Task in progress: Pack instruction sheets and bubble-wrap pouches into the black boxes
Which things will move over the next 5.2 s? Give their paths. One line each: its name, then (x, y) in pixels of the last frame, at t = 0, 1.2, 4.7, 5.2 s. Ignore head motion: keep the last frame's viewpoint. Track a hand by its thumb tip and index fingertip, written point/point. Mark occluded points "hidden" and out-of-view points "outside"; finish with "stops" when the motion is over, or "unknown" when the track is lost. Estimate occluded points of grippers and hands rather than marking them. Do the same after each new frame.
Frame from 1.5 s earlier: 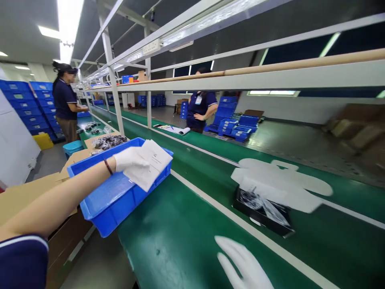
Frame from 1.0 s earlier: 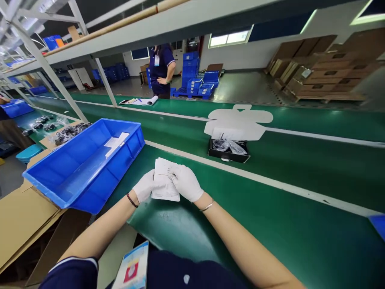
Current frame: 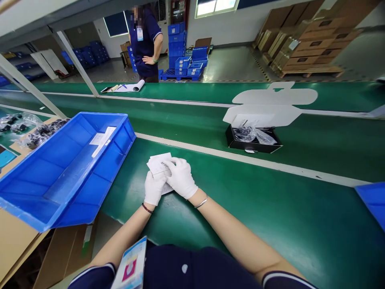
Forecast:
stack of white instruction sheets: (164, 178) (173, 185) (189, 184) (189, 184)
small white paper slip: (159, 164) (192, 128) (318, 154) (340, 150)
left hand: (166, 175)/(160, 169) (171, 186)/(168, 174) unknown
right hand: (164, 174)/(164, 163) (194, 135)/(196, 133) (335, 143)/(324, 151) (358, 135)/outside

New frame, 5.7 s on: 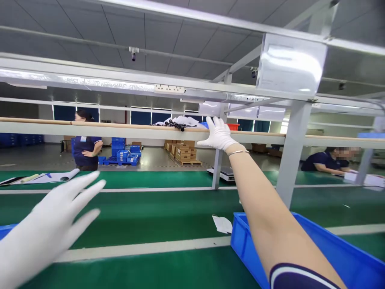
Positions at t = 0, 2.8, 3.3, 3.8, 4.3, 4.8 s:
bunch of bubble-wrap pouches with black cables: (177, 123) (180, 130) outside outside outside outside
left hand: (99, 204)/(106, 181) (167, 133)/(175, 129) outside outside outside outside
right hand: (197, 142)/(207, 115) (179, 131)/(176, 131) outside outside outside/(197, 280) outside/(183, 284)

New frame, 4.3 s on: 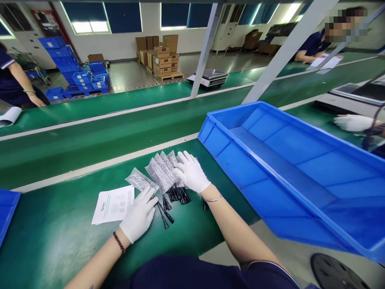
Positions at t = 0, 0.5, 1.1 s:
left hand: (152, 205)/(159, 200) (158, 206)/(165, 197) (164, 238)/(170, 236)
right hand: (172, 169)/(172, 163) (162, 174)/(162, 168) (132, 207)/(134, 204)

